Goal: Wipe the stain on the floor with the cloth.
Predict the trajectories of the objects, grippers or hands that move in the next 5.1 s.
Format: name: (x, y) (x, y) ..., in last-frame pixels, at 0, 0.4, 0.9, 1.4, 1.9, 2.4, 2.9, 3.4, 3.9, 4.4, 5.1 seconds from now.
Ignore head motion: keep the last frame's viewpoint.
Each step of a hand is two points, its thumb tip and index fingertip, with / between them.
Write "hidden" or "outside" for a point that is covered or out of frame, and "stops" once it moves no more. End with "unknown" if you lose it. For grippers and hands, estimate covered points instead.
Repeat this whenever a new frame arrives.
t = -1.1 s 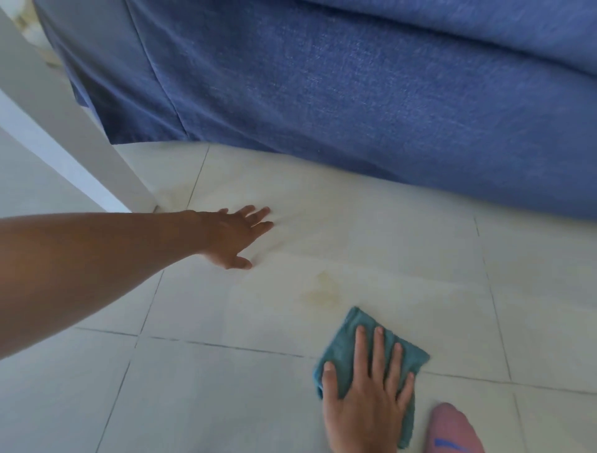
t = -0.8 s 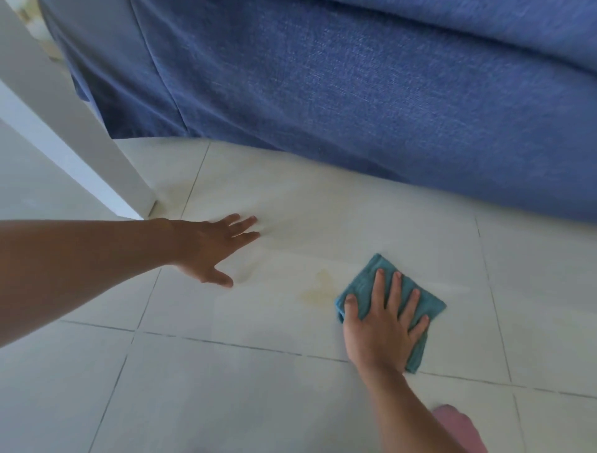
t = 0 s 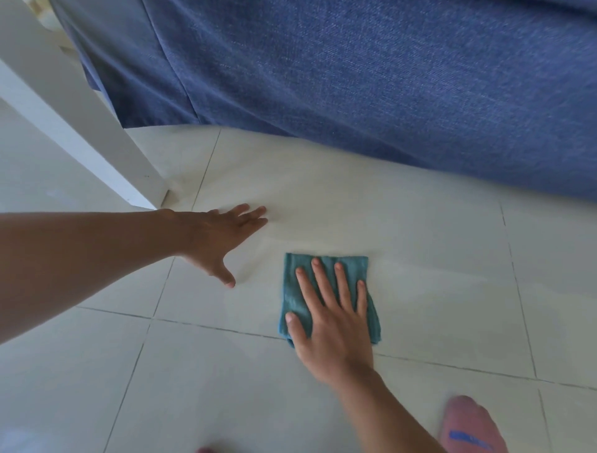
folded teal cloth: (328, 298) (355, 252) (317, 321) (471, 326) (365, 232) (275, 220) (254, 232) (257, 234) (257, 234) (314, 237) (379, 312)
left hand: (232, 286)/(264, 216) (218, 280)/(244, 219) (240, 261)/(261, 216) (262, 258)/(285, 217) (215, 276)/(236, 231) (172, 287)/(190, 236) (210, 264)/(233, 218) (241, 249)/(255, 213) (209, 260)/(230, 223) (184, 250)/(200, 218) (258, 263)/(276, 232)
right hand: (290, 314)/(302, 270) (317, 249)/(341, 218) (276, 332)/(297, 287) (433, 287)/(477, 290) (326, 220)/(354, 198) (236, 225)/(253, 190) (256, 234)/(269, 196) (268, 236)/(282, 204) (253, 238)/(255, 202) (288, 241)/(302, 211) (349, 315)/(365, 277)

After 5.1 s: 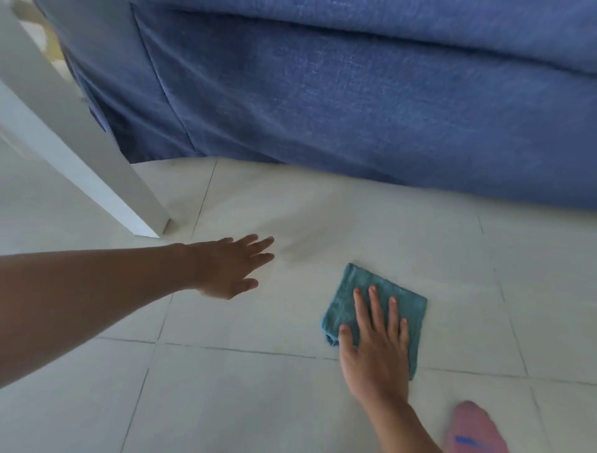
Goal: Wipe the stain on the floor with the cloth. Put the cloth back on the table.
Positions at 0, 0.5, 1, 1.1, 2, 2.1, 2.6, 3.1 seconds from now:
folded teal cloth: (375, 319) (380, 310) (383, 310) (386, 298) (327, 219) (319, 201) (242, 21) hidden
left hand: (258, 280)/(274, 250) (349, 276)/(365, 256) (365, 267)/(368, 262) (369, 255)/(365, 257) (309, 223)/(317, 187) (299, 206)/(306, 168) outside unknown
right hand: (347, 325)/(359, 288) (412, 288)/(405, 268) (410, 285)/(410, 279) (410, 278)/(416, 264) (351, 225)/(348, 198) (344, 207)/(340, 179) (278, 13)/outside unknown

